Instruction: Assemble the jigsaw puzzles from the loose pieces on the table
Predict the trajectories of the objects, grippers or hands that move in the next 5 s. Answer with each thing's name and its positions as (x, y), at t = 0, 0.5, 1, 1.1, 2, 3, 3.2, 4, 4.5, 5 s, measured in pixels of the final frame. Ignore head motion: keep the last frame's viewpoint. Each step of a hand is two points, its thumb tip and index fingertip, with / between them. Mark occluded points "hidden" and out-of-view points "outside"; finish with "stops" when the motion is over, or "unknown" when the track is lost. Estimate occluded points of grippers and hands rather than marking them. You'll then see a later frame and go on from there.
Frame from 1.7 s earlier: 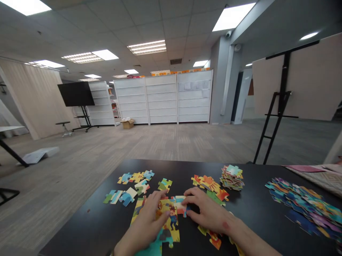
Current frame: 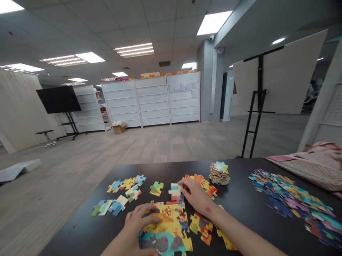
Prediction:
partly assembled animal puzzle: (165, 230) (165, 224) (156, 221) (156, 221) (148, 231) stops
cream, blue and pink edge piece: (176, 192) (177, 193) (169, 189) (169, 189) (163, 194) stops
cream and blue elephant edge piece: (118, 205) (118, 205) (118, 205) (118, 205) (118, 205) (160, 192) (168, 202) (176, 195) stops
bunch of orange puzzle pieces: (197, 181) (197, 183) (196, 181) (194, 180) (188, 189) (196, 181) stops
left hand: outside/(160, 221) (184, 239)/(183, 203) (172, 226)/(173, 197) (172, 227)/(173, 197) (151, 206)/(154, 189) (165, 203)/(162, 193) (164, 218)/(160, 192) (157, 232)/(161, 207) (125, 189)/(125, 180) unknown
right hand: (183, 189)/(178, 186) (193, 183)/(183, 177) (200, 177)/(193, 171) (196, 181)/(191, 175) (180, 207)/(175, 196) unknown

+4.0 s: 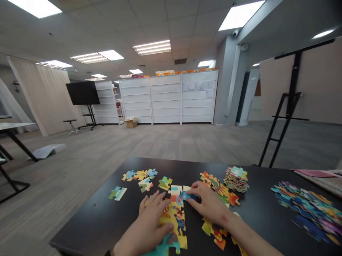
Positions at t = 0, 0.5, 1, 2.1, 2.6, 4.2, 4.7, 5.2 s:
blue and yellow puzzle piece: (129, 176) hidden hidden (161, 185) (185, 194) (190, 207) (191, 207) (192, 202)
left hand: (168, 225)/(172, 202) (138, 179)/(139, 171) unknown
right hand: (190, 197)/(186, 192) (193, 197)/(186, 197) (194, 197)/(188, 200) (195, 190)/(186, 187) (191, 195)/(190, 189) (192, 213)/(187, 212) (193, 213)/(188, 213) (191, 207)/(188, 209)

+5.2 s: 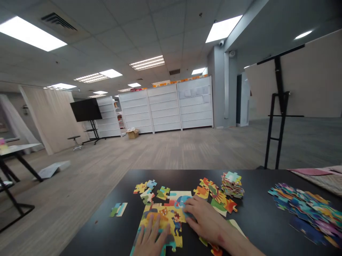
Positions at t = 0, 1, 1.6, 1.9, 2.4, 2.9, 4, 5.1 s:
blue and yellow puzzle piece: (188, 211) hidden (174, 207) stops
light blue puzzle piece: (151, 184) (147, 180) (186, 209) (187, 212) (187, 213) (186, 206) stops
green and yellow puzzle piece: (163, 193) (163, 193) (163, 193) (163, 193) (163, 193) (163, 193) (196, 199) (189, 216)
green, blue and cream striped piece: (119, 209) (119, 209) (119, 209) (119, 209) (119, 209) (119, 209) (119, 209) (141, 206)
left hand: (172, 246)/(171, 220) (189, 229)/(183, 208) (175, 224)/(176, 212) (174, 225)/(176, 213) (173, 228)/(176, 212) (190, 234)/(187, 217) (182, 214)/(182, 205) (141, 203)/(139, 201)
right hand: (188, 217)/(185, 219) (153, 178)/(155, 175) (187, 203)/(185, 203) (187, 205)/(186, 206) (189, 206)/(189, 207) (170, 193)/(172, 192) (194, 193)/(194, 191) (193, 205)/(189, 206)

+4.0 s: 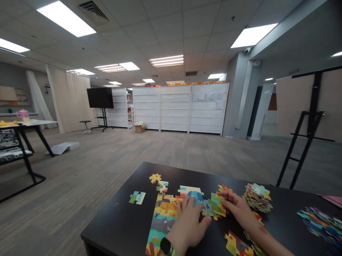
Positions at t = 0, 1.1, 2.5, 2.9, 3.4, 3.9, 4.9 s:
green and yellow puzzle piece: (217, 205) (211, 220) (193, 247) (190, 249) stops
green, blue and cream striped piece: (137, 198) (163, 200) (178, 218) (178, 219) (182, 227) hidden hidden
green tree piece with cream edge: (263, 245) (263, 245) (263, 245) (263, 245) (263, 245) (263, 245) (216, 249)
left hand: (209, 217)/(206, 208) (165, 196)/(160, 194) (183, 223)/(190, 220) (184, 224)/(190, 220) (183, 234)/(192, 225) (185, 226)/(186, 210) (166, 215)/(171, 196)
right hand: (219, 198)/(217, 196) (218, 210)/(213, 210) (205, 252)/(196, 242) outside/(193, 254) (233, 229)/(228, 228) (238, 216)/(233, 217) outside/(206, 234)

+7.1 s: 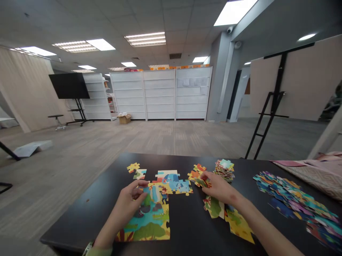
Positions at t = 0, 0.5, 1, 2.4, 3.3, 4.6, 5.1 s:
green, blue and cream striped piece: (152, 195) (146, 206) hidden (143, 202) stops
yellow piece with green patch: (239, 225) (242, 227) hidden (179, 217) (177, 222) stops
yellow corner piece with red leaves: (215, 189) (215, 189) (215, 189) hidden (202, 196) (195, 217) (193, 221)
left hand: (148, 192)/(149, 186) (145, 190)/(150, 187) (154, 202)/(158, 196) (180, 242)/(184, 209) (176, 242)/(179, 222) (173, 238)/(178, 222) (173, 239)/(179, 222)
right hand: (206, 188)/(202, 182) (225, 215)/(219, 201) unknown

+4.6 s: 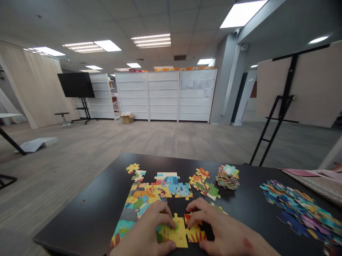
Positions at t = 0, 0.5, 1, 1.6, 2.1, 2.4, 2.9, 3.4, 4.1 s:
orange and red tiger piece: hidden hidden hidden (218, 219) (218, 219) (218, 219) (208, 216) (195, 205) (184, 210)
green tree piece with cream edge: (217, 214) (217, 214) (217, 214) (217, 214) (217, 208) (205, 191) stops
yellow corner piece with red leaves: (195, 228) (193, 232) (192, 232) stops
left hand: (171, 250)/(177, 232) (171, 250)/(178, 232) (158, 239)/(176, 220) (168, 234)/(175, 232) (164, 237)/(170, 233) stops
right hand: (209, 248)/(191, 232) (202, 252)/(190, 242) (200, 248)/(183, 228) (219, 196)/(215, 201) (210, 201)/(206, 195) (212, 188)/(209, 187) (208, 215)/(208, 210) (193, 200)/(197, 195) (187, 209)/(187, 205)

